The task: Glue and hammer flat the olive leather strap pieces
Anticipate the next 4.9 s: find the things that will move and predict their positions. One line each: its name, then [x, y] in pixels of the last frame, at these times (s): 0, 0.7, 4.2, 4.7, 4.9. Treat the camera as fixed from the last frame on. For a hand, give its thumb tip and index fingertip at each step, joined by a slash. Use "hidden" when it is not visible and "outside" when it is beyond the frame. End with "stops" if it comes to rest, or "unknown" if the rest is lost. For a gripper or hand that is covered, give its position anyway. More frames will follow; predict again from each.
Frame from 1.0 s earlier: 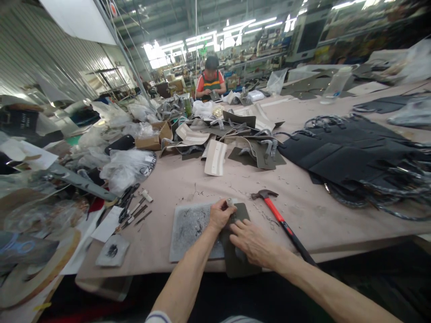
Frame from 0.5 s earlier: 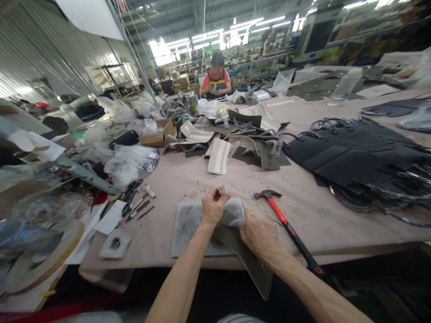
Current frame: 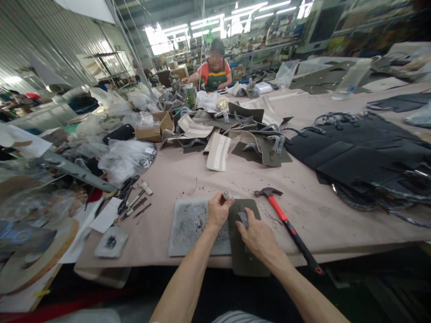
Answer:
red-handled claw hammer: [286, 222] [282, 214] [276, 209] stops
olive leather panel with wrapped handle: [273, 149] [273, 149] [273, 149] [263, 150] [260, 150]
right hand: [240, 221]/[246, 213] [271, 219]/[276, 216] [283, 156]/[281, 158] unknown

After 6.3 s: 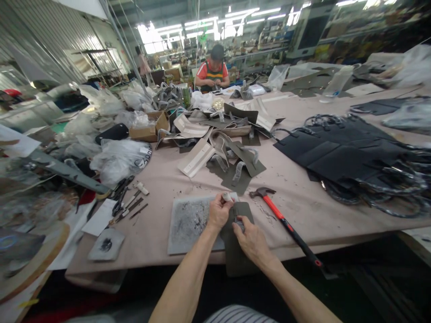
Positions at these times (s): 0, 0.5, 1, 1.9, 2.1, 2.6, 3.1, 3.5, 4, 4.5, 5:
red-handled claw hammer: [283, 222] [282, 216] [278, 225] [272, 215] [276, 212] [282, 223] [282, 223] [282, 223] [277, 218] [274, 197] [264, 208]
small metal punch: [227, 197] [232, 200] [235, 200] [238, 207] [237, 206] [233, 200] [223, 192] [227, 195] [230, 196] [235, 199] [235, 202]
olive leather panel with wrapped handle: [241, 239] [243, 239] [243, 239] [243, 239] [243, 239] [242, 238] [243, 230] [242, 234] stops
left hand: [234, 200]/[231, 197] [238, 204]/[236, 202] [238, 207]/[240, 206] [238, 210]/[241, 209] [238, 210]/[241, 209] [238, 205]/[236, 203] [228, 193]/[225, 190] [234, 197]/[231, 195] [236, 200]/[234, 198] [236, 205]/[238, 201] [236, 206]/[238, 204]
right hand: [235, 223]/[237, 219] [278, 216]/[284, 212] [270, 220]/[272, 220] [269, 215]/[279, 224] [273, 214]/[279, 224] [249, 239]/[238, 235] [238, 219]/[242, 217] [241, 217]/[242, 212] [277, 221]/[278, 222] [265, 201]/[272, 209] [266, 200]/[273, 212]

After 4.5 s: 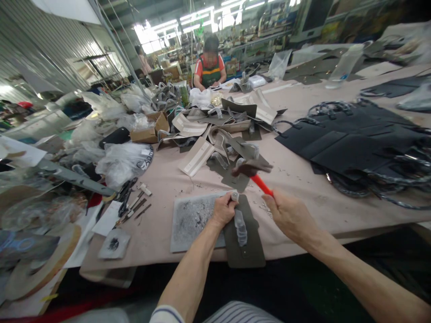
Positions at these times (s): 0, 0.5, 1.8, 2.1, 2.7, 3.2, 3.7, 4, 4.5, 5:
red-handled claw hammer: [271, 195] [260, 206] [278, 213] [278, 213] [278, 213] [278, 213] [278, 213] [282, 216] [279, 215] [307, 169]
small metal punch: [234, 197] [234, 200] [221, 194] [221, 193] [221, 191] [215, 192] [225, 195] [226, 195] [231, 197] [232, 197]
olive leather panel with wrapped handle: [243, 231] [243, 231] [130, 222] hidden hidden hidden hidden hidden hidden hidden
olive leather panel with wrapped handle: [235, 174] [235, 174] [235, 174] [235, 174] [236, 168] [237, 230] stops
left hand: [235, 203]/[238, 199] [235, 203]/[238, 202] [227, 197]/[226, 198] unknown
right hand: [262, 199]/[270, 206] [262, 198]/[270, 209] [167, 220]/[158, 216] [186, 194]/[188, 186] [234, 155]/[236, 161] [234, 224]/[240, 232] [246, 220]/[248, 225] [282, 221]/[286, 222] [272, 207]/[273, 213] [288, 182]/[294, 193]

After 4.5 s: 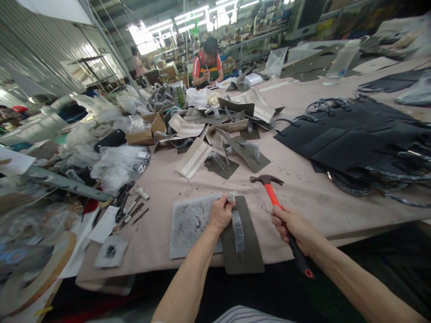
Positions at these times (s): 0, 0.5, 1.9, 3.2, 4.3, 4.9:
red-handled claw hammer: [281, 217] [311, 170] [282, 219] [275, 213] [254, 212] [247, 195]
small metal punch: [231, 198] [232, 198] [204, 180] [224, 199] [227, 204] [226, 205]
olive leather panel with wrapped handle: [241, 235] [241, 235] [239, 220] [234, 237] stops
left hand: [232, 204]/[235, 202] [233, 204]/[236, 202] [214, 183]/[210, 183] [228, 203]/[228, 201] [228, 207]/[231, 204] [227, 207]/[230, 205]
right hand: [273, 209]/[275, 214] [291, 185]/[297, 196] [244, 217]/[242, 214] [276, 219]/[283, 217] [260, 214]/[270, 222] [249, 231]/[234, 215]

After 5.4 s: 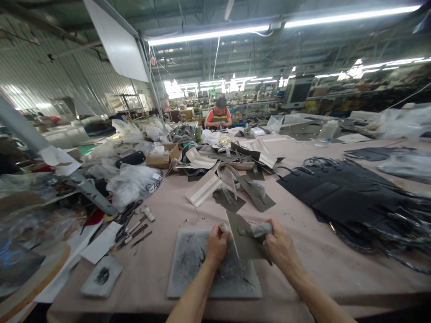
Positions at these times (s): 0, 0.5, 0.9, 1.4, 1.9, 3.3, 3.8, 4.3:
red-handled claw hammer: [262, 227] [262, 227] [262, 227] [262, 227] [262, 227] [262, 227] [289, 265] [282, 245]
small metal punch: [222, 229] [224, 229] [226, 229] [225, 228] [224, 228] [236, 231] [241, 236] [241, 236]
olive leather panel with wrapped handle: [229, 180] [229, 180] [229, 178] [246, 190] [248, 272] [248, 272] [254, 279] [254, 279]
left hand: [230, 230]/[227, 232] [227, 232]/[229, 234] [231, 235]/[230, 235] [231, 233]/[229, 232] [231, 231]/[227, 229] [242, 236]/[240, 235] [243, 242]/[246, 240] [242, 242]/[244, 242]
right hand: [263, 229]/[259, 230] [205, 201]/[207, 193] [232, 190]/[235, 185] [255, 210]/[246, 194] [251, 314]/[245, 286] [238, 277]/[240, 256] [284, 273]/[288, 278] [281, 249]/[293, 261]

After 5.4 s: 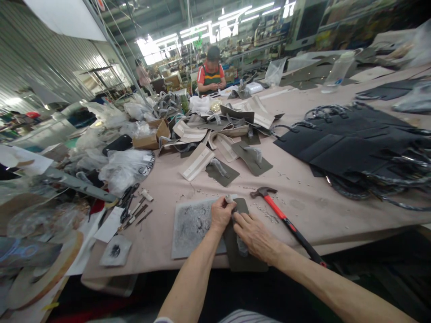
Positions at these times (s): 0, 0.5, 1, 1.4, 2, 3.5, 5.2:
red-handled claw hammer: [284, 219] [284, 219] [284, 219] [284, 219] [282, 217] [298, 181] [264, 202]
small metal punch: [228, 199] [205, 188] [222, 196] [228, 199] [230, 199] [236, 202] hidden
olive leather panel with wrapped handle: [244, 236] [242, 218] [243, 234] [242, 236] [244, 237] [244, 237] hidden
left hand: [234, 203]/[233, 203] [214, 188]/[210, 187] [229, 199]/[226, 197] [235, 202]/[233, 200] [235, 203]/[234, 202] [237, 208]/[239, 208] [227, 204]/[226, 202]
right hand: [244, 234]/[236, 231] [245, 219]/[245, 215] [238, 225]/[238, 212] [237, 225]/[237, 215] [282, 222]/[286, 222] [283, 195]/[286, 203] [186, 185]/[184, 176]

